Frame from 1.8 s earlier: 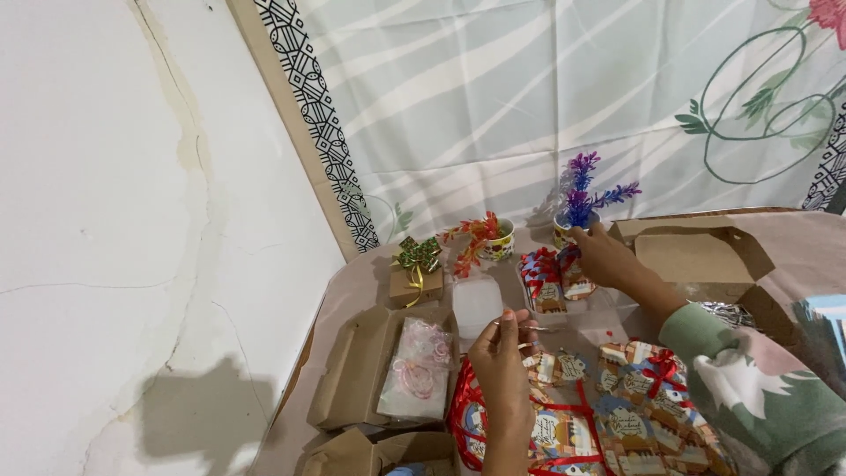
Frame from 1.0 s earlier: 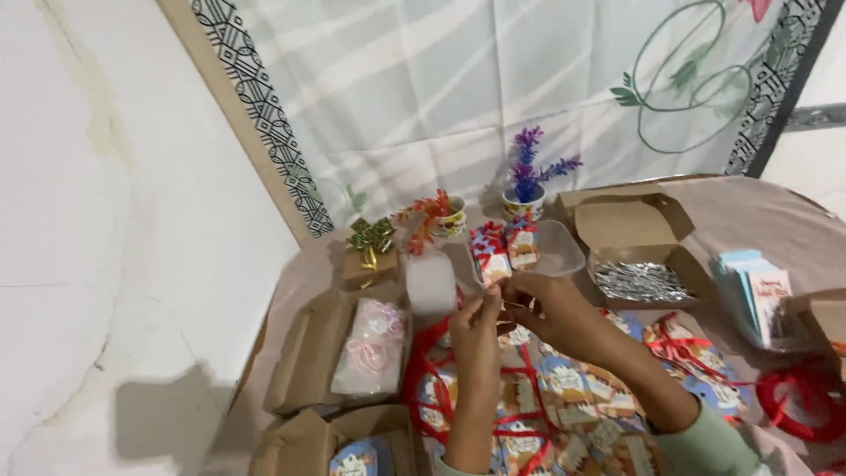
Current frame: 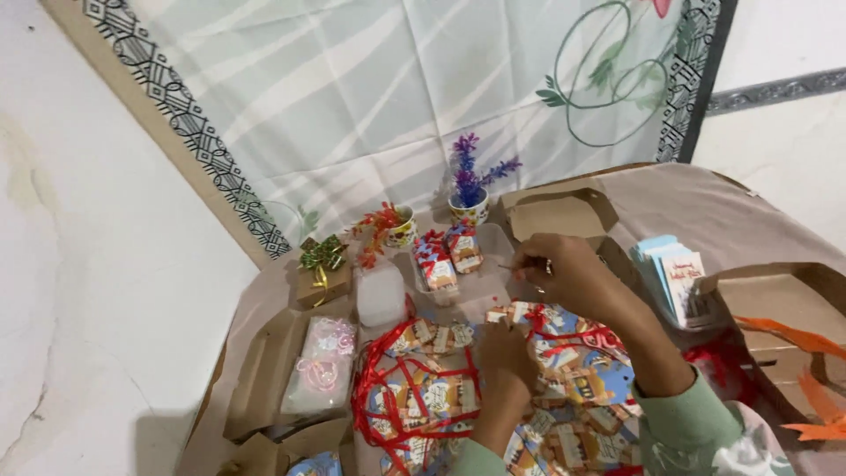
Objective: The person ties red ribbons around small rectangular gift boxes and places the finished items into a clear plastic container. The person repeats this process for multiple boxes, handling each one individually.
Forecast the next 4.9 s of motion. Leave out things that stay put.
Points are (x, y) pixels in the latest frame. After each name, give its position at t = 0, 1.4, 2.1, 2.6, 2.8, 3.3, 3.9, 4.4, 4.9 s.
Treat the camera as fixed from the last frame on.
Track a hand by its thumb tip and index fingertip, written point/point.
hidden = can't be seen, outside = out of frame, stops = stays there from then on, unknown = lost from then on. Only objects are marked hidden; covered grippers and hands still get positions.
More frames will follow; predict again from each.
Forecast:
silver twist tie: (510, 267) (491, 264) (472, 277) (482, 287) (484, 270) (462, 300) (459, 291) (459, 293) (459, 299)
red ribbon bow: hidden (460, 293) (470, 301) (483, 306) (476, 307) (444, 293) (446, 290) (444, 294) (439, 296)
left hand: (526, 346)/(523, 335) (461, 305)/(464, 297) (463, 308)/(465, 290) (490, 319)/(487, 306) (475, 314)/(472, 304) (443, 303)/(440, 293) (447, 302)/(444, 294) (445, 304)/(440, 298) (438, 303)/(431, 298)
right hand: (528, 279)/(519, 269) (500, 273)/(498, 267) (481, 293)/(484, 301) (495, 301)/(497, 310) (495, 286)/(483, 282) (469, 310)/(469, 288) (460, 311)/(470, 292) (458, 313)/(467, 290) (460, 314)/(457, 284)

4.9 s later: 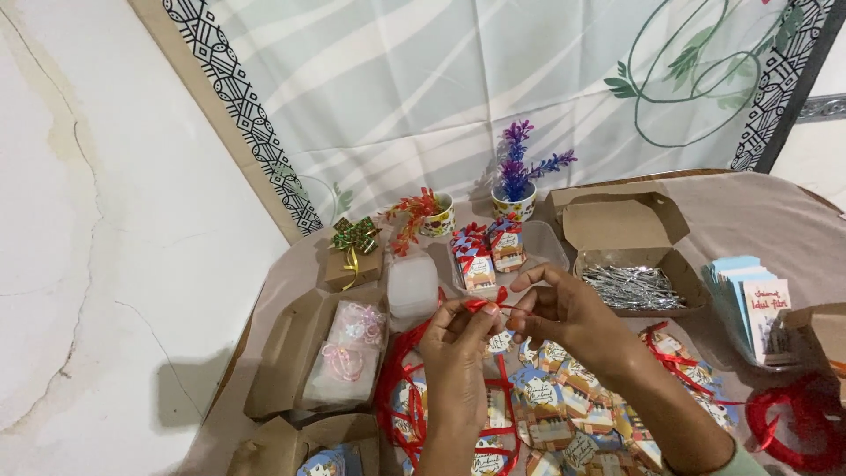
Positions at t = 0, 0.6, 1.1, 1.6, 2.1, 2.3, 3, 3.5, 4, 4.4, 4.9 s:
silver twist tie: (513, 308) (522, 309) (529, 310) (528, 309) (523, 305) (520, 303) (513, 296) (516, 293) (511, 296) (510, 297) (503, 294)
red ribbon bow: (492, 303) (511, 314) (507, 309) (504, 312) (501, 314) (502, 315) (502, 310) (503, 308) (503, 310) (500, 316) (500, 309)
left hand: (491, 310)/(483, 304) (511, 321)/(498, 304) (515, 320)/(501, 305) (510, 328)/(503, 311) (508, 325)/(504, 307) (508, 324)/(503, 309) (509, 326)/(499, 306) (504, 327)/(498, 313) (509, 322)/(502, 314) (509, 327)/(503, 315) (507, 320)/(499, 310)
right hand: (513, 325)/(511, 291) (529, 307)/(520, 277) (514, 326)/(509, 310) (513, 325)/(504, 315) (512, 318)/(508, 308) (512, 317)/(511, 307) (516, 312)/(519, 307) (515, 311)/(518, 302) (515, 314)/(517, 305) (513, 315)/(518, 309) (515, 315)/(515, 300)

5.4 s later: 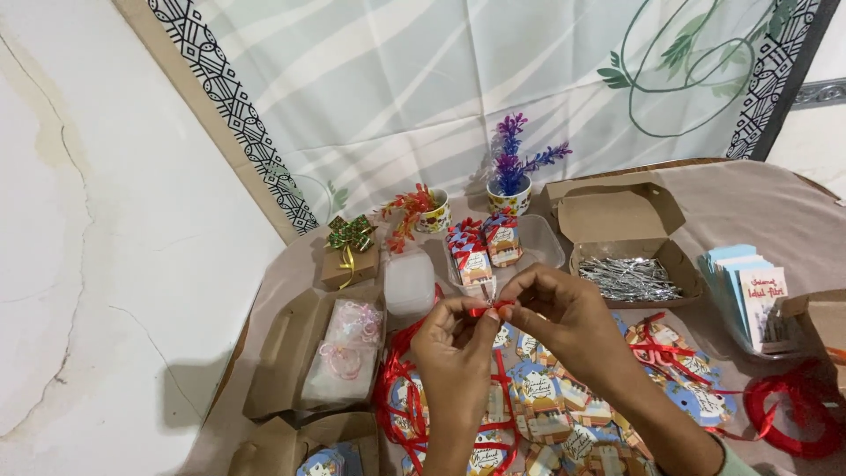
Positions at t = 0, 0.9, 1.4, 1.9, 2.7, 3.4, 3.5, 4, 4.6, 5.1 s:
silver twist tie: (490, 292) (497, 289) (500, 293) (504, 293) (497, 309) (506, 306) (510, 293) (549, 268) (561, 270) hidden
red ribbon bow: (490, 308) (493, 314) (491, 315) (495, 311) (494, 319) (504, 321) (501, 314) (540, 291) (552, 293) (533, 305)
blue and brown printed gift tag: hidden hidden hidden hidden hidden hidden hidden hidden (522, 363) (501, 296)
left hand: (496, 319)/(489, 308) (505, 320)/(500, 308) (507, 320)/(504, 309) (515, 323)/(505, 308) (508, 326)/(489, 306) (516, 335)/(497, 309) (524, 326)/(490, 291) (548, 409)/(521, 373) (529, 380)/(516, 358) (482, 293)/(480, 283)
right hand: (504, 319)/(503, 309) (506, 313)/(499, 305) (507, 313)/(502, 309) (510, 308)/(505, 311) (506, 312)/(509, 320) (512, 308)/(513, 319) (513, 304)/(512, 314) (553, 279)/(548, 287) (560, 283)/(559, 290) (542, 299)/(536, 296)

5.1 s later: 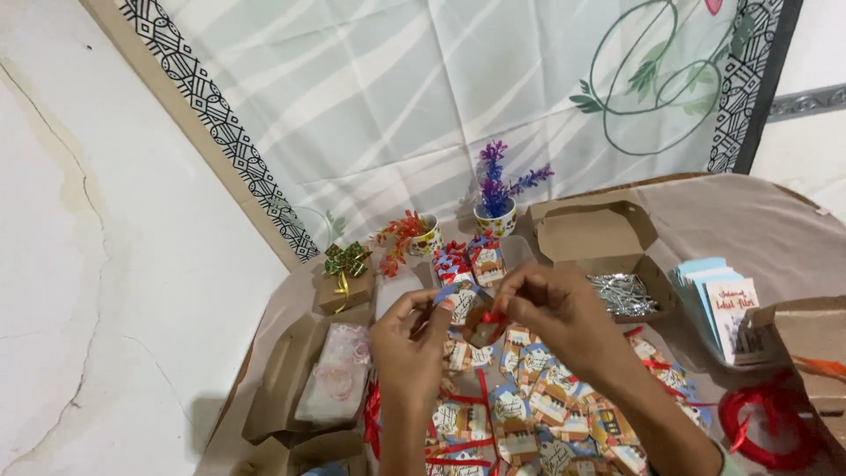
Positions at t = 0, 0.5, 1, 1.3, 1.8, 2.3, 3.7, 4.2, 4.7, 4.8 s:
red ribbon bow: (493, 317) (481, 332) (484, 331) (483, 329) (483, 311) (480, 308) (471, 307) stops
blue and brown printed gift tag: (468, 311) (471, 319) (472, 319) (472, 318) (470, 314) (475, 316) (485, 333) stops
left hand: (449, 309)/(449, 299) (466, 324)/(467, 294) (471, 323)/(473, 299) (472, 321)/(473, 300) (460, 310)/(464, 285) (458, 309)/(458, 283) (473, 325)/(473, 295) stops
right hand: (502, 312)/(495, 309) (486, 323)/(480, 331) (487, 322)/(483, 328) (482, 319)/(481, 325) (484, 328)/(476, 313) (490, 321)/(482, 304) (488, 313)/(490, 305) (488, 316)/(489, 301) stops

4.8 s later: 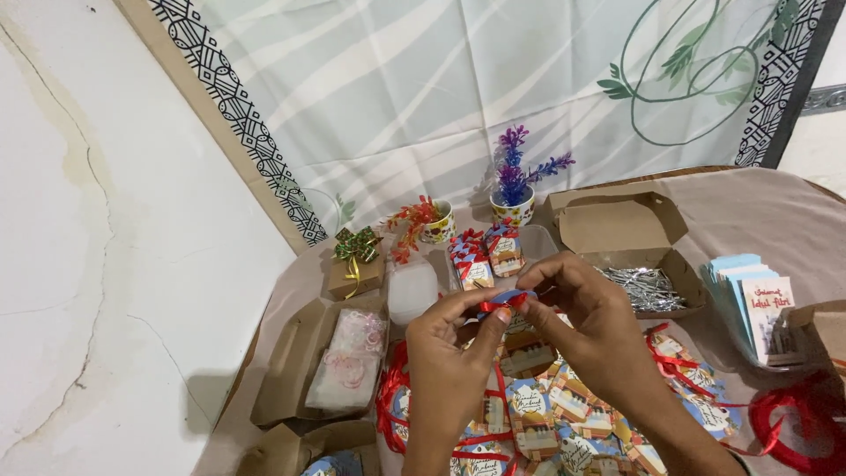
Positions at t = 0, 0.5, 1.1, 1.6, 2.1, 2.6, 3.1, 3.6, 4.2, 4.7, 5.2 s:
right hand: (525, 311)/(522, 293) (520, 317)/(524, 291) (520, 316)/(518, 289) (523, 314)/(518, 290) (519, 319)/(506, 297) (520, 316)/(514, 303) (519, 317)/(510, 300) (517, 324)/(510, 303) (510, 318)/(502, 309) (508, 320)/(499, 310) (502, 327)/(496, 301)

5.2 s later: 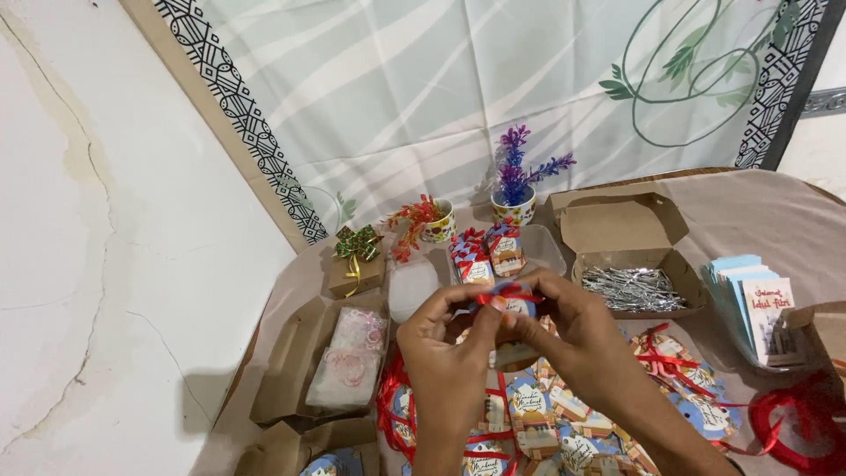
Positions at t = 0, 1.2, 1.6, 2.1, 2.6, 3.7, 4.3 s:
left hand: (500, 311)/(496, 291) (500, 308)/(455, 280) (505, 306)/(464, 265) (496, 306)/(463, 268) (496, 309)/(457, 263) (501, 303)/(476, 267) (499, 298)/(454, 272)
right hand: (505, 326)/(498, 299) (501, 325)/(495, 315) (510, 315)/(504, 316) (507, 319)/(502, 314) (509, 319)/(505, 311) (511, 317)/(502, 316) (503, 327)/(496, 325)

